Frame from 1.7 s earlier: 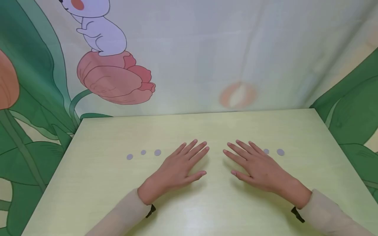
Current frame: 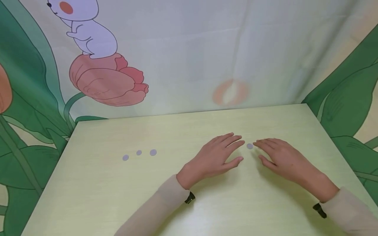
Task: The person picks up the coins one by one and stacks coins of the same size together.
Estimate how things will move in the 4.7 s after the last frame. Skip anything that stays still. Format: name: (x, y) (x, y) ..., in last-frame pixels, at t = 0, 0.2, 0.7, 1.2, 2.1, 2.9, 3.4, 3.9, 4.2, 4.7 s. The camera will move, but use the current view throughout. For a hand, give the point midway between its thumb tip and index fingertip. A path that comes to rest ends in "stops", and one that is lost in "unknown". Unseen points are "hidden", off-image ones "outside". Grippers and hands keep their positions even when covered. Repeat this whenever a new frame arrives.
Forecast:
left hand: (232, 146) (237, 145) (244, 140) (257, 140) (261, 142) (261, 143) (260, 144) (260, 146) (261, 146) (260, 143)
right hand: (245, 148) (250, 148) (262, 146) (265, 146) (266, 144) (265, 144) (264, 145) (264, 146) (265, 146) (263, 144)

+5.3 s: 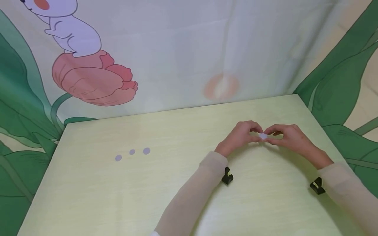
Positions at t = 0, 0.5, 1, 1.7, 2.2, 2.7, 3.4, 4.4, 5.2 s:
large silver coin: (263, 136) (262, 136) (257, 134) (249, 129) (243, 130) (234, 131) (220, 136) (203, 147) (200, 152)
left hand: (251, 135) (249, 134) (246, 133) (238, 128) (233, 129) (225, 130) (213, 135) (197, 145) (193, 149)
right hand: (251, 135) (250, 135) (247, 133) (239, 128) (235, 129) (226, 131) (213, 136) (199, 146) (196, 149)

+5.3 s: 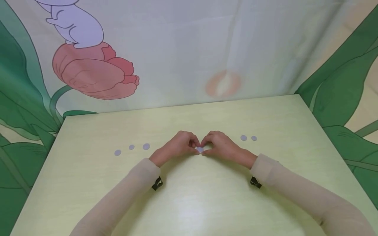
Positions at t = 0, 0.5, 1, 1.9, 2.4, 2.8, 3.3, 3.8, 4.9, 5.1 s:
large silver coin: (146, 146) (146, 146) (146, 146) (146, 146) (146, 146) (146, 145) (146, 146) (147, 146) (159, 139) (162, 139)
left hand: (194, 147) (193, 147) (174, 143) (145, 143) (146, 143) (148, 144) (148, 146) (149, 144) (159, 139) (161, 139)

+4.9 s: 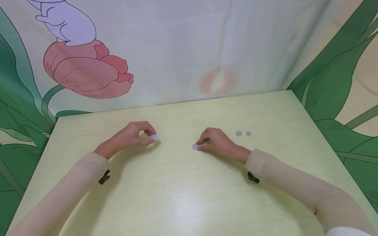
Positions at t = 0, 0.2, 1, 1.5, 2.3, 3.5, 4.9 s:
large silver coin: (155, 137) (158, 137) (176, 140) (186, 139) (194, 146) stops
left hand: (154, 137) (157, 137) (173, 139) (181, 138) (190, 143) stops
right hand: (192, 144) (192, 144) (192, 144) (192, 144) (193, 143) (196, 146) (215, 134)

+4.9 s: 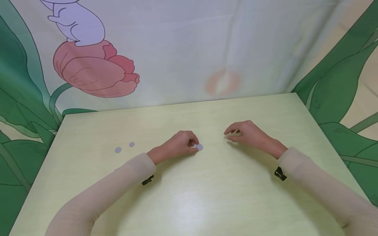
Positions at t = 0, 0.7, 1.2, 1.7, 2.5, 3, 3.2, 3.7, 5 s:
medium silver coin: (242, 135) (242, 135) (242, 135) (242, 135) (238, 134) (237, 133) (236, 133) (231, 136) (214, 143)
right hand: (219, 135) (234, 132) (233, 134) (233, 135) (230, 133) (229, 132) (228, 132) (223, 135) (207, 141)

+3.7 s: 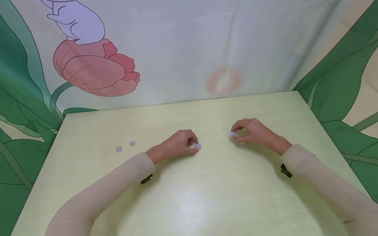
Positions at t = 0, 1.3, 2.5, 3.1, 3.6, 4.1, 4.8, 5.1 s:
medium silver coin: (232, 134) (215, 142) (208, 144) stops
left hand: (192, 144) (192, 144) (192, 144) (192, 144) (191, 144) (179, 147) (120, 147) (120, 147)
right hand: (224, 134) (208, 140) (202, 142) stops

